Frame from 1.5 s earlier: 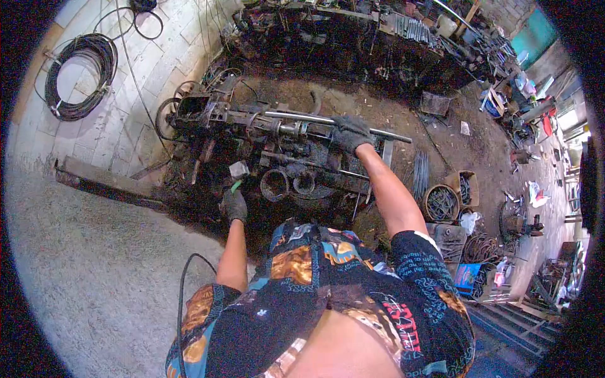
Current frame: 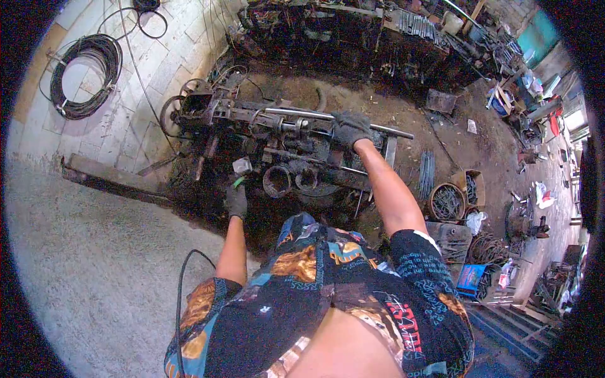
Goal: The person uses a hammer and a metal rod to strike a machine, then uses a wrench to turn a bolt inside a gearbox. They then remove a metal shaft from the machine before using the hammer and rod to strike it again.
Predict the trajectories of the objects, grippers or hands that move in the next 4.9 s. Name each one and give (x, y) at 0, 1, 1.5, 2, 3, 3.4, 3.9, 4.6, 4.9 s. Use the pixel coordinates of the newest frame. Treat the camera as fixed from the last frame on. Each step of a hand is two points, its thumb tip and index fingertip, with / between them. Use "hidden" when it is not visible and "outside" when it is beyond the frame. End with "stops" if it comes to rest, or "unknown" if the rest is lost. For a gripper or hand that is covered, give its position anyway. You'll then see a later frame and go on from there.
right hand: (335, 122)/(337, 119) (331, 123)/(335, 120) (330, 122)/(333, 119) (331, 120)/(334, 116) (325, 116)/(330, 108) (325, 118)/(328, 114) (324, 116)/(327, 109) (320, 121)/(330, 94) (324, 117)/(328, 115)

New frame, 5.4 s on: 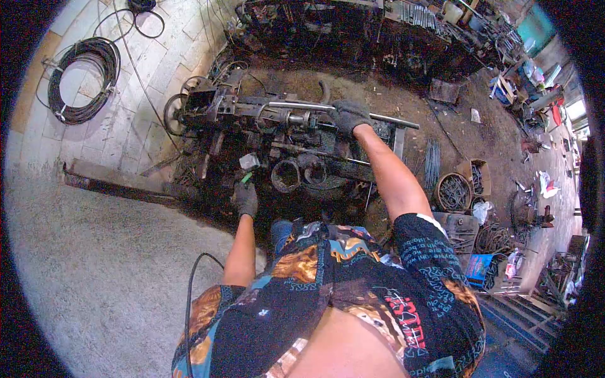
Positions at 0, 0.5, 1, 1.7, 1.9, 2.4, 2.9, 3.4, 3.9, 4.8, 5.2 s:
right hand: (330, 114)/(335, 89) (330, 111)/(334, 107) (329, 109)/(333, 107) (344, 105)/(346, 106) (343, 106)/(345, 104) (341, 109)/(344, 109) (340, 107)/(343, 107) (340, 114)/(342, 112) stops

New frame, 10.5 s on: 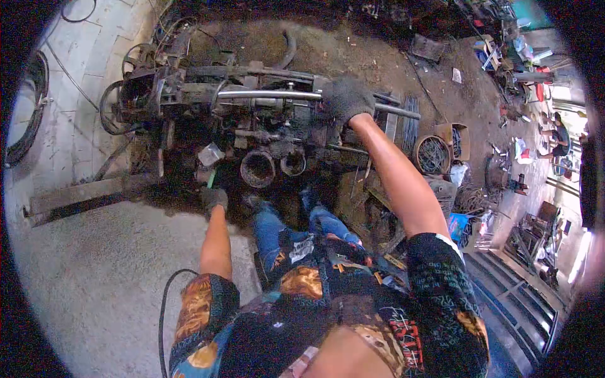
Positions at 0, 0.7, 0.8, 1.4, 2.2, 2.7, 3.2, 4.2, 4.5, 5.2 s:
thin metal rod tool: (355, 178) (355, 178) (355, 178) (359, 171) (362, 163) (215, 143) (146, 98) (176, 74) (160, 65) (150, 94)
large spoked pulley wheel: (115, 108) (115, 108) (115, 108) (115, 108) (115, 108) (116, 111) (128, 95) (124, 98) (126, 96) (115, 98)
left hand: (215, 187)/(205, 187) (240, 186)/(240, 181) (241, 191)/(241, 185) (217, 204)/(218, 200) (166, 184)/(165, 180) (101, 126)/(99, 121) (114, 89)/(117, 85) (115, 91)/(118, 86) (120, 88)/(119, 79) (112, 94)/(115, 85)
right hand: (325, 93)/(332, 92) (325, 95)/(333, 90) (323, 88)/(331, 81) (353, 160)/(359, 155) (352, 184)/(357, 180) (220, 172)/(226, 167) (139, 110)/(147, 105) (146, 100)/(153, 88) (139, 92)/(141, 82) (136, 104)/(144, 96)

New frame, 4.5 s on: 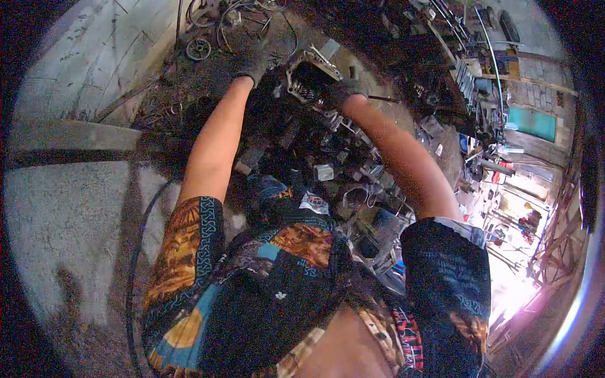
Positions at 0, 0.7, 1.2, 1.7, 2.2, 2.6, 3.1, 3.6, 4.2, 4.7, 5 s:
long shiny metal bar: (427, 184) (427, 184) (427, 184) (427, 184) (427, 184) (427, 184) (427, 184) (427, 184) (427, 184) (427, 184) (413, 169)
thin metal rod tool: (371, 97) (362, 122) (361, 122) (385, 131) (393, 132) (350, 109) (357, 167) (379, 218) (381, 205) (381, 209) (381, 212)
large spoked pulley wheel: (257, 57) (258, 55) (256, 58) (254, 58) (250, 66) (244, 62) (234, 53) (235, 58) stops
left hand: (269, 47)/(270, 35) (269, 51)/(270, 40) (266, 54)/(267, 44) (263, 56)/(263, 45) (258, 63)/(258, 50) (250, 63)/(249, 52) (244, 56)/(242, 46) (263, 90)/(249, 77) (326, 198)/(314, 187) (305, 183)/(307, 178) (260, 165)/(268, 160)
right hand: (326, 93)/(325, 80) (350, 121)/(351, 115) (348, 118)/(352, 113) (359, 117)/(358, 113) (363, 121)/(360, 117) (363, 132)/(364, 125) (365, 192)/(362, 191) (377, 234)/(375, 234) (390, 205)/(391, 203) (426, 200)/(431, 194) (414, 169)/(417, 163)

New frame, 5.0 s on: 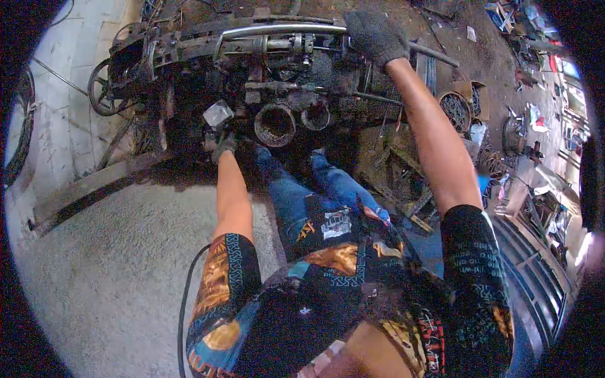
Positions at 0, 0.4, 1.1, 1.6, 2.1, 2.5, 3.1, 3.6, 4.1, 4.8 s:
long shiny metal bar: (347, 31) (353, 30) (376, 36) (384, 40) (374, 35) (378, 36) (381, 36) (387, 39) stops
green-handled hammer-like tool: hidden (225, 130) (227, 138) (227, 134) (227, 133) (227, 132) (228, 138) stops
left hand: (206, 139)/(210, 131) (225, 133)/(222, 128) (243, 139)/(216, 137) (245, 136)/(217, 134) unknown
right hand: (352, 30)/(351, 18) (353, 20)/(354, 17) (378, 57)/(379, 27) (382, 59)/(387, 29) (373, 58)/(377, 29) (372, 57)/(378, 28) (373, 60)/(378, 32) (380, 60)/(384, 28) (382, 63)/(386, 26) (383, 64)/(384, 30)

